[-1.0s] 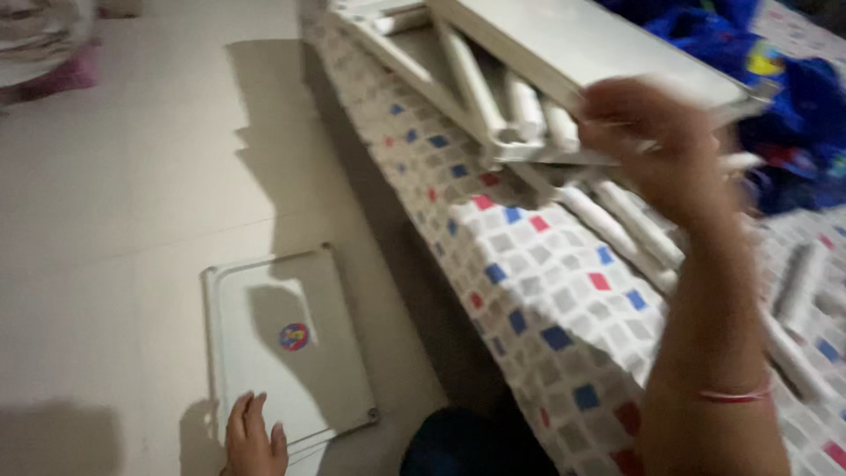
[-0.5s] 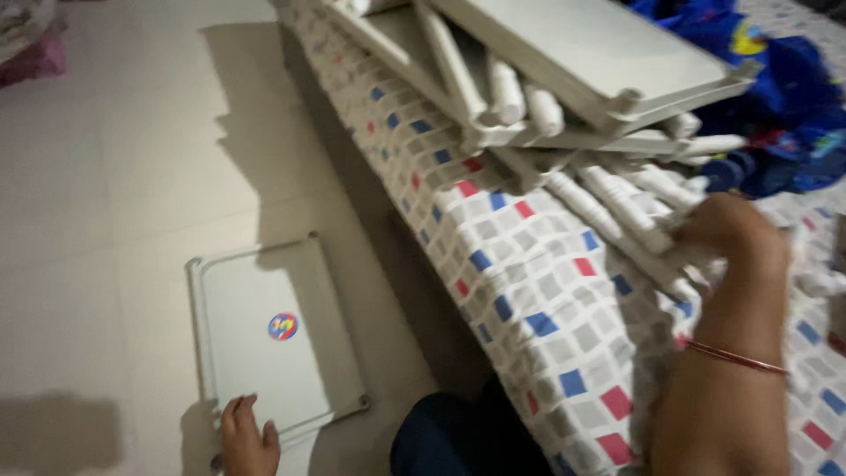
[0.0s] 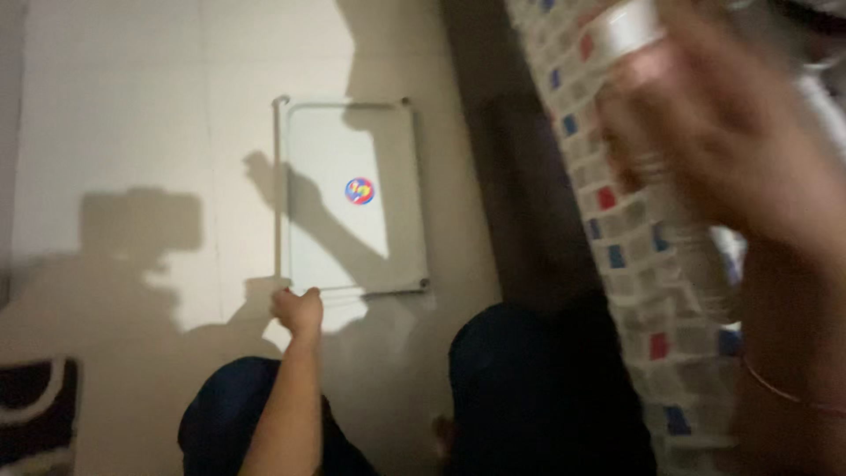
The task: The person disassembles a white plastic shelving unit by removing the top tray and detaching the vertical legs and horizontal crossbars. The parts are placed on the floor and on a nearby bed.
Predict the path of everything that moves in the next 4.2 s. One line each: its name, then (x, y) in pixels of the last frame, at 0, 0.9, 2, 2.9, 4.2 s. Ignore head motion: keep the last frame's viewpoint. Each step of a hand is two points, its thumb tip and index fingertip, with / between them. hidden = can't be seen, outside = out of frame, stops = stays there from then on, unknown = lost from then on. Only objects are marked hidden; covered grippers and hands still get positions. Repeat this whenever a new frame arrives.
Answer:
white plastic tray with round sticker: (353, 194) (351, 191) (354, 149) (307, 196) (380, 193)
white plastic spindle leg: (671, 156) (456, 237) (411, 249) (326, 222) (309, 186)
left hand: (314, 291)/(286, 286) (307, 270)/(297, 269) (349, 253)/(324, 231) (271, 259)/(224, 232) (361, 279)/(320, 246)
right hand: (585, 128)/(568, 101) (440, 255)/(422, 220) (403, 273)/(384, 224) (328, 212)/(324, 203) (276, 187)/(283, 191)

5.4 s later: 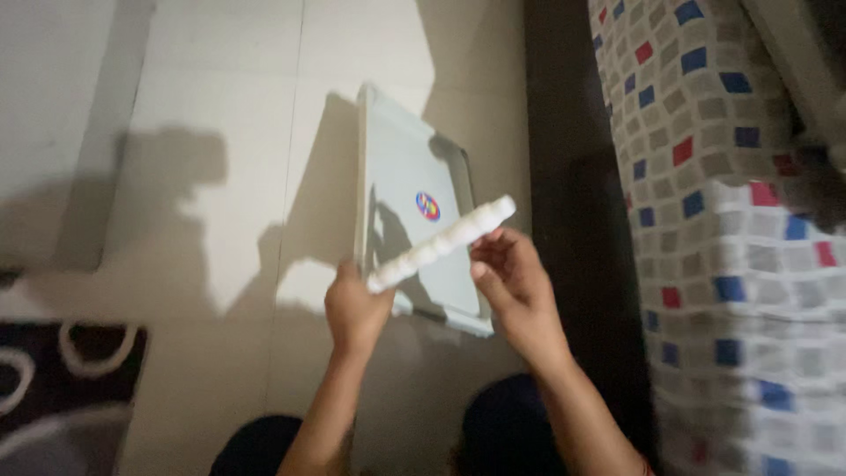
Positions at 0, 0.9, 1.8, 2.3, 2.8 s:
white plastic tray with round sticker: (422, 212) (360, 283) outside hidden hidden
white plastic spindle leg: (443, 243) (97, 421) hidden hidden hidden
left hand: (387, 281)/(359, 266) outside outside unknown
right hand: (475, 270)/(481, 242) (637, 409)/(593, 390) unknown

